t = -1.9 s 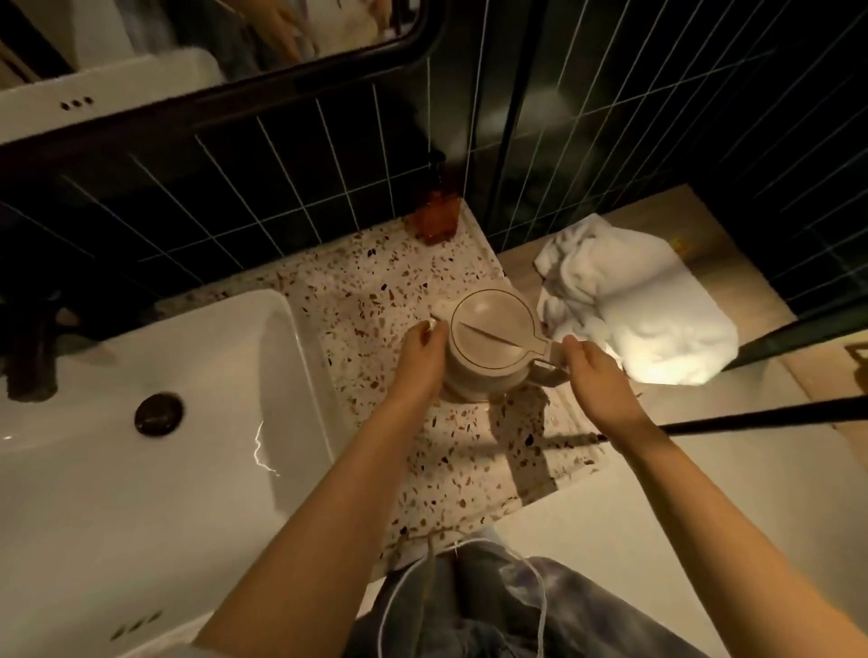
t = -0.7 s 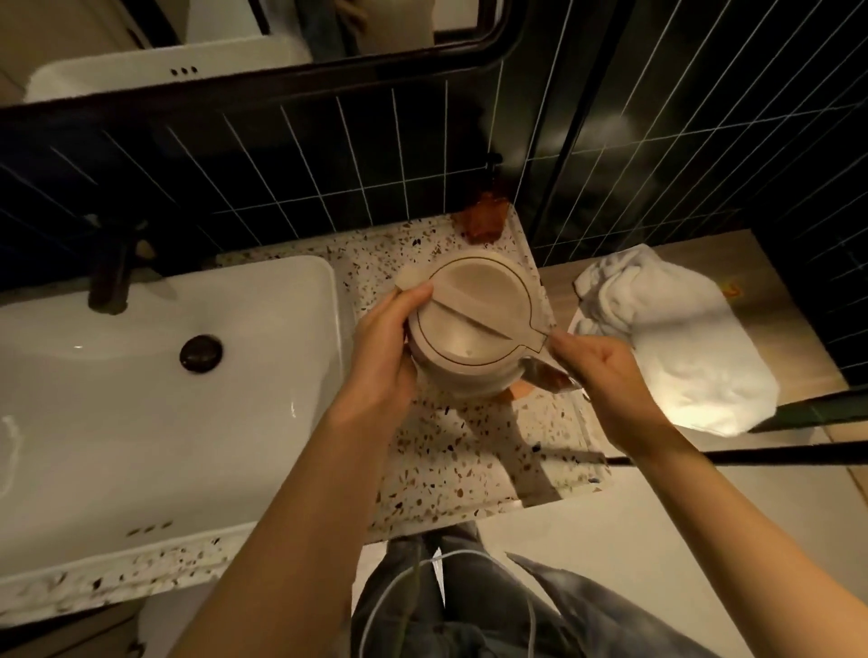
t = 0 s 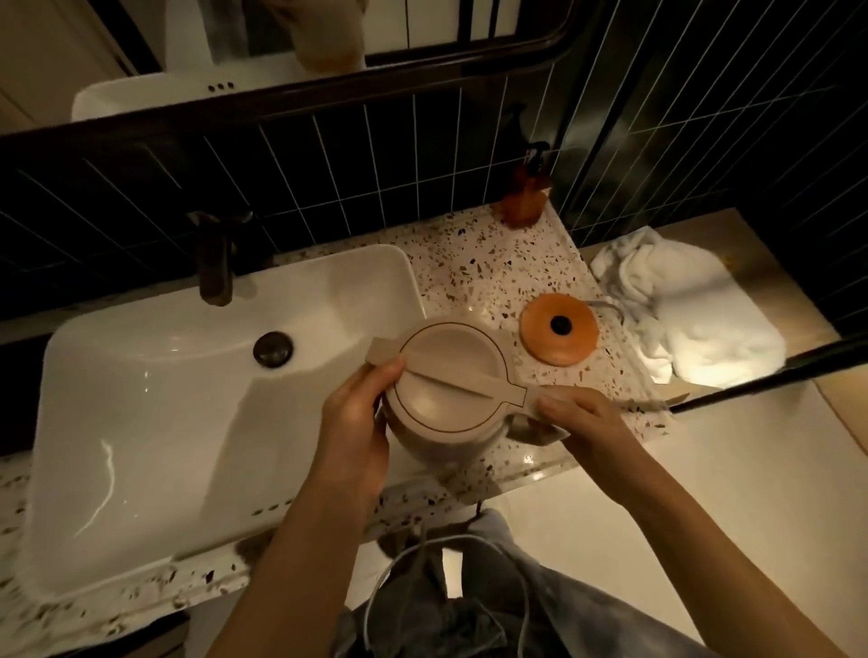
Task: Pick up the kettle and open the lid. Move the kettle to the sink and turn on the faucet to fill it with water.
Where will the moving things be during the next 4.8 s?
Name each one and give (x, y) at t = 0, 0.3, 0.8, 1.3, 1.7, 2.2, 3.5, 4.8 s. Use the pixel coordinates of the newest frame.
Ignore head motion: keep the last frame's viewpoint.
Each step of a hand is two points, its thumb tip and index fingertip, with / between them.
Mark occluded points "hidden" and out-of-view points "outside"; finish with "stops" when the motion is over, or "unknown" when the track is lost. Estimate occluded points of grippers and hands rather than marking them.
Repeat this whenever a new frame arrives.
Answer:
beige electric kettle: (449, 391) (445, 404) (436, 416) (442, 418) (428, 411) (442, 415) (234, 368) (235, 335)
left hand: (403, 363)/(410, 352) (398, 372)/(406, 355) (392, 384)/(395, 369) (425, 379)/(404, 332) (508, 404)/(474, 333) (393, 378)/(356, 337) (210, 310)/(225, 318) (166, 298)/(127, 285)
right hand: (541, 401)/(536, 434) (537, 420)/(522, 445) (522, 430)/(533, 463) (525, 427)/(527, 462) (521, 426)/(526, 463) (534, 411)/(521, 451) (300, 310)/(292, 336) (295, 305)/(295, 323)

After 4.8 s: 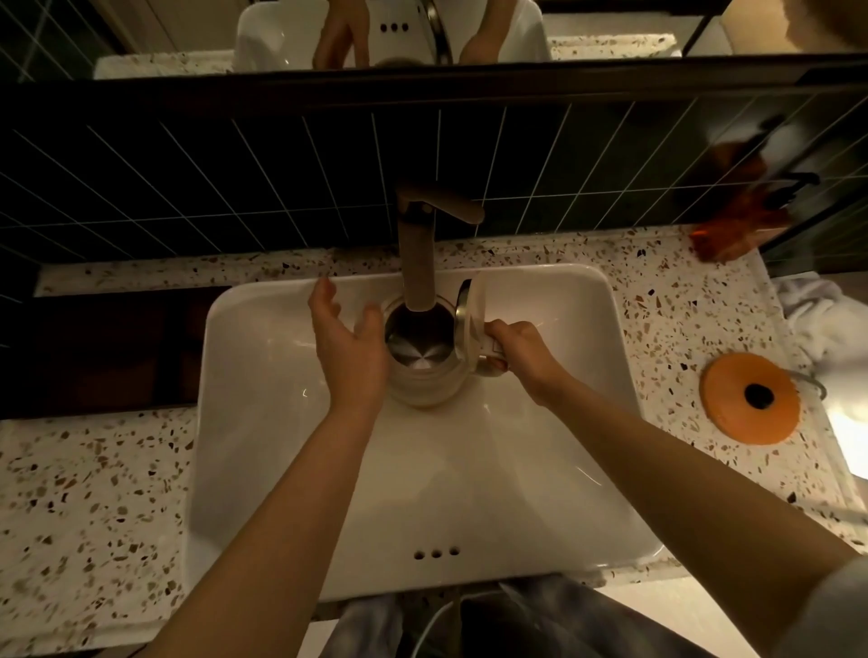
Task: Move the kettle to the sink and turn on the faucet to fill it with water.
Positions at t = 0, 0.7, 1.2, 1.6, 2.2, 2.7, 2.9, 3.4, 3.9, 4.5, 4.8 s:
dark metal faucet lever: (442, 205) (465, 211) (453, 193) (434, 191) stops
left hand: (370, 302)/(325, 275) (465, 225)/(455, 185) (454, 203)/(443, 163) (359, 282)/(337, 263) (375, 312)/(387, 316) stops

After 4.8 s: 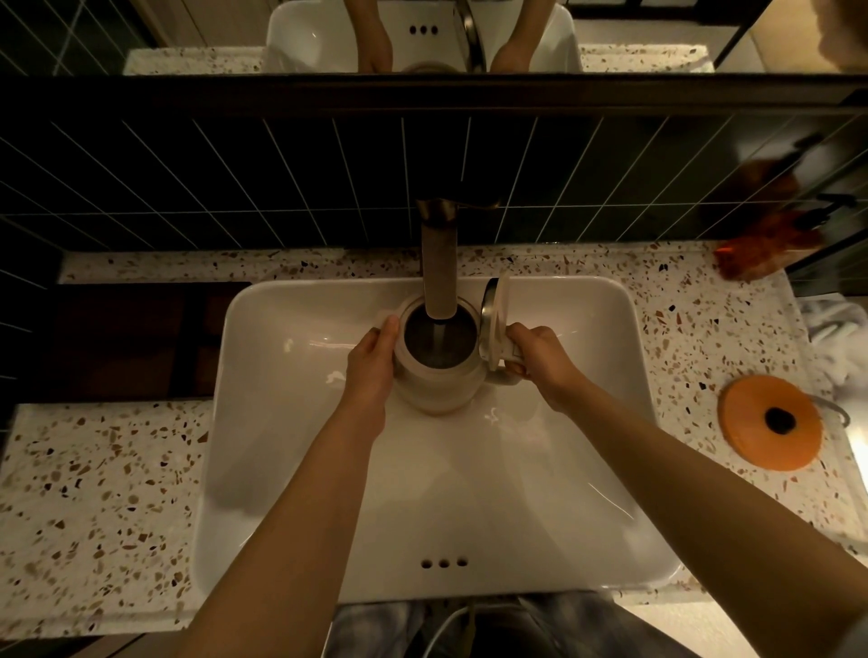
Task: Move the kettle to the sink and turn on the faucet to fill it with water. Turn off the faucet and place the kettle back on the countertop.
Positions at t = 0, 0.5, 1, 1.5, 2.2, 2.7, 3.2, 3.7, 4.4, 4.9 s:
beige electric kettle: (441, 353) (441, 354) (439, 354) (441, 353) (442, 355) (442, 353) (446, 354) (469, 399) (710, 549) (784, 594)
dark metal faucet lever: (460, 198) (460, 198) (460, 198) (460, 198) (466, 206) (470, 211) (467, 221) stops
left hand: (396, 319)/(410, 323) (397, 319)/(409, 324) (397, 319)/(398, 317) (402, 227)/(394, 197) (463, 243)/(489, 192) (469, 248)/(489, 214) (376, 326)/(413, 330) (423, 384)/(435, 376) (646, 528)/(637, 489) (716, 560)/(713, 525)
right hand: (507, 331)/(512, 363) (507, 333)/(514, 362) (510, 332)/(513, 361) (511, 334)/(513, 356) (513, 333)/(512, 352) (513, 331)/(517, 351) (516, 339)/(519, 360) (545, 388)/(539, 427) outside/(796, 593) outside/(838, 609)

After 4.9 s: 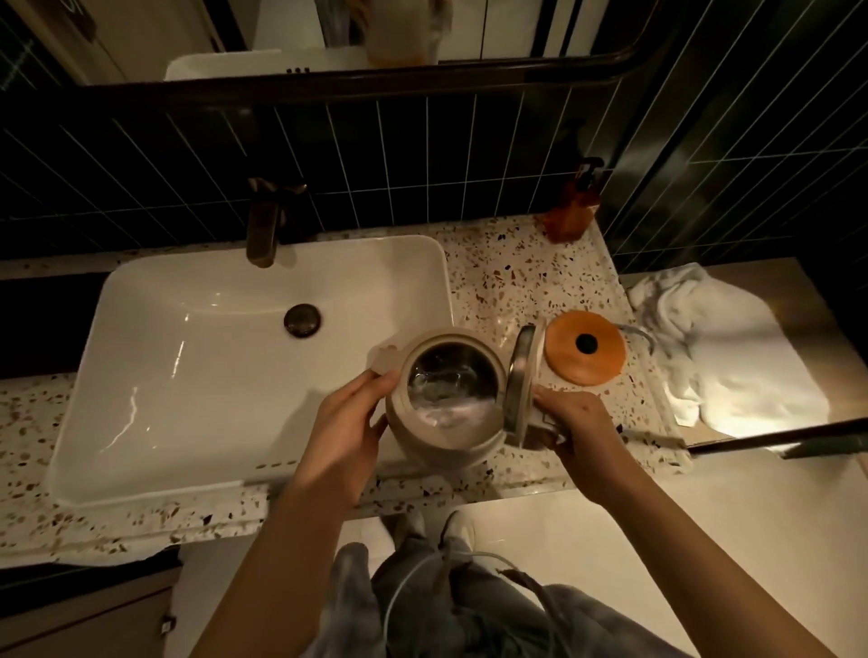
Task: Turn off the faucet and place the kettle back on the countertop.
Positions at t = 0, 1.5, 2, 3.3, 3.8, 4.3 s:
beige electric kettle: (450, 399) (462, 399) (458, 399) (632, 322) (634, 322) (629, 312)
left hand: (394, 375)/(411, 362) (437, 384)/(439, 327) (423, 378)/(381, 319) (611, 311)/(601, 293) (619, 311)/(597, 291) (613, 306)/(593, 290)
right hand: (526, 388)/(510, 418) (527, 384)/(507, 415) (528, 381)/(508, 411) (700, 298)/(674, 344) (683, 320)/(683, 326) (686, 297)/(691, 334)

